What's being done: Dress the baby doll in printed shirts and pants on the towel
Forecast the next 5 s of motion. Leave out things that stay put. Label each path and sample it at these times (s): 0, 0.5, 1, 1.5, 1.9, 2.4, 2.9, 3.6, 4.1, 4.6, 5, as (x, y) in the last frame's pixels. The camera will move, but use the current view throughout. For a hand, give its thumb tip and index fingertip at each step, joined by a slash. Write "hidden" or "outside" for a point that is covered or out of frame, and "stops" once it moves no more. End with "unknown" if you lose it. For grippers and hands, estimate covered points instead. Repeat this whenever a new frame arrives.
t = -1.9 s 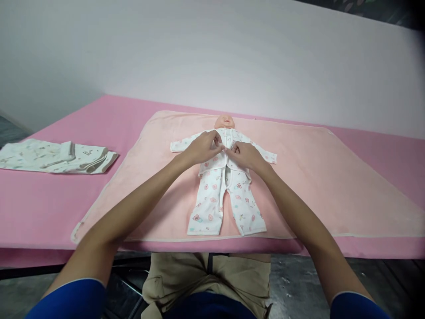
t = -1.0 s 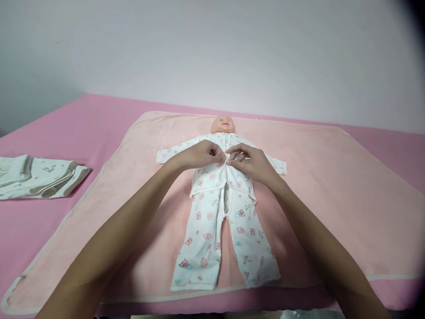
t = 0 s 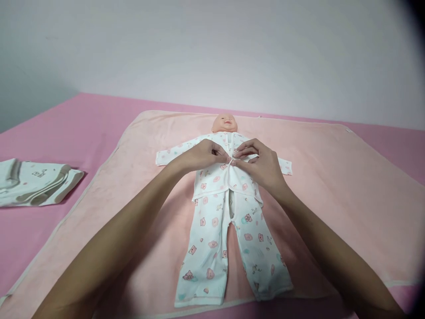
left hand: (229, 161)/(225, 166) (231, 161)/(227, 165) (237, 162)/(223, 166) (232, 164)/(225, 162) (231, 156)/(224, 151) (228, 149)/(218, 149) (229, 148)/(217, 147) (230, 146)/(219, 148) (233, 146)/(224, 150) (231, 145)/(221, 149) (231, 144)/(215, 147)
right hand: (231, 161)/(239, 154) (230, 163)/(238, 154) (230, 163)/(236, 156) (233, 158)/(235, 164) (233, 153)/(238, 161) (234, 143)/(241, 150) (236, 138)/(235, 139) (235, 145)/(234, 145) (231, 148)/(236, 147) (231, 145)/(233, 147) (232, 144)/(234, 146)

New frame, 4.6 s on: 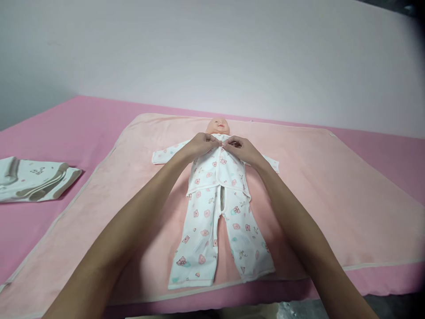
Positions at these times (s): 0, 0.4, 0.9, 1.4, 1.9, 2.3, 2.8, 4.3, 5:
left hand: (222, 145)/(212, 148) (222, 144)/(207, 147) (216, 140)/(214, 134) (218, 132)/(220, 134) (219, 132)/(221, 135) (220, 133)/(218, 136) (219, 133)/(216, 136) (218, 134)/(217, 136) (217, 138)/(215, 136)
right hand: (222, 145)/(225, 147) (223, 144)/(225, 147) (225, 141)/(229, 137) (222, 132)/(224, 133) (219, 135)/(223, 132) (220, 136)/(222, 133) (221, 136)/(223, 133) (220, 141)/(220, 136) (221, 137)/(224, 135)

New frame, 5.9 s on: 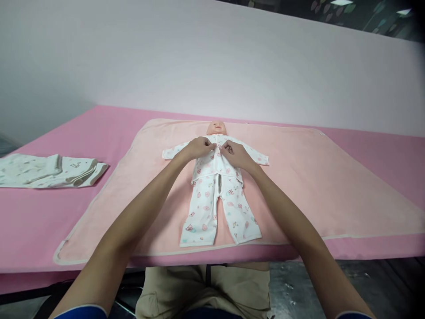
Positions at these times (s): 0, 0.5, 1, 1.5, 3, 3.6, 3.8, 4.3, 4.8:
left hand: (218, 147)/(210, 152) (215, 155)/(213, 156) (215, 153)/(215, 154) (219, 142)/(209, 144) (219, 138)/(209, 141) (217, 139)/(210, 139) (216, 139)/(208, 139) (220, 136)/(215, 139) (214, 177)/(208, 169)
right hand: (220, 148)/(225, 153) (215, 152)/(219, 156) (215, 152)/(220, 154) (217, 141)/(223, 146) (220, 136)/(222, 138) (217, 138)/(220, 140) (218, 137)/(221, 141) (221, 135)/(219, 136) (225, 178)/(223, 169)

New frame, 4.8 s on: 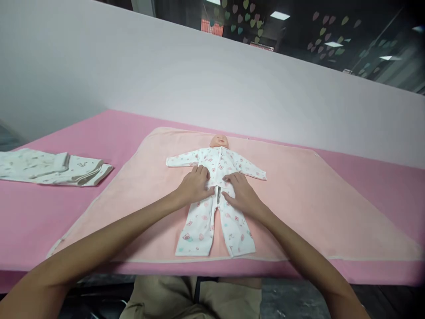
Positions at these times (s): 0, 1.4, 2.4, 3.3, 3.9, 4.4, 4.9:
white baby shirt with pink print: (218, 166) (222, 180) stops
white baby pants with pink print: (216, 220) (218, 210) (218, 226) (215, 293) (285, 242) (295, 239) (290, 236)
left hand: (215, 187)/(210, 180) (214, 184)/(207, 176) (205, 244)/(202, 211) (199, 307)/(188, 271) unknown
right hand: (225, 189)/(224, 181) (228, 187)/(235, 181) (230, 244)/(233, 209) outside/(258, 273) unknown

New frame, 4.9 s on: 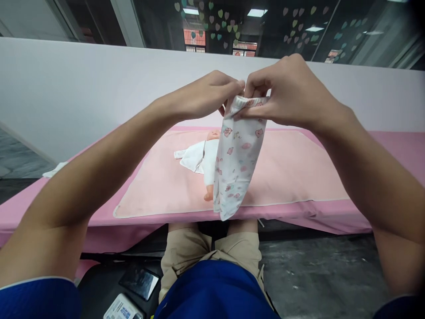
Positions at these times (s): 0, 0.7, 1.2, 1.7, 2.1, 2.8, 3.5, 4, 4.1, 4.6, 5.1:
baby doll: (211, 161) (211, 161) (211, 161) (215, 159) (217, 159) (220, 156) (218, 156) (218, 159) (218, 160) (216, 159) (211, 156)
white baby shirt with pink print: (195, 158) (195, 158) (195, 158) (195, 158) (207, 146) (210, 146) (211, 153) (216, 156) (217, 156) (215, 159) (215, 161)
white baby pants with pink print: (238, 155) (163, 161) (73, 202) (125, 185) stops
left hand: (252, 88)/(239, 114) (152, 114)/(147, 119) (39, 167)/(35, 186) unknown
right hand: (239, 109)/(250, 101) (182, 183)/(182, 183) unknown

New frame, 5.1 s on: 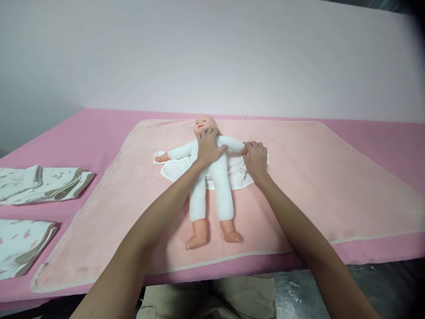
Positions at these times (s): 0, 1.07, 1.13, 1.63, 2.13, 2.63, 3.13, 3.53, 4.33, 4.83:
baby doll: (209, 164) (212, 163) (211, 161) (297, 160) (350, 165) (350, 172) stops
white baby shirt with pink print: (214, 169) (212, 166) (212, 166) (212, 166) (212, 166) (212, 166) (214, 168) (210, 169) (215, 189) (216, 186)
left hand: (224, 146)/(221, 138) (191, 151)/(186, 145) (189, 154)/(182, 147) (259, 149)/(250, 143) (312, 153)/(305, 149) (286, 169)/(283, 163) (173, 166)/(162, 169) (202, 189)/(203, 177) (197, 167)/(195, 159) (200, 144)/(188, 147)
right hand: (248, 152)/(243, 144) (239, 152)/(245, 149) (239, 150)/(243, 148) (316, 134)/(322, 133) (371, 144)/(373, 149) (320, 146)/(317, 144) (260, 168)/(268, 172) (227, 189)/(227, 179) (241, 166)/(238, 159) (243, 159)/(253, 159)

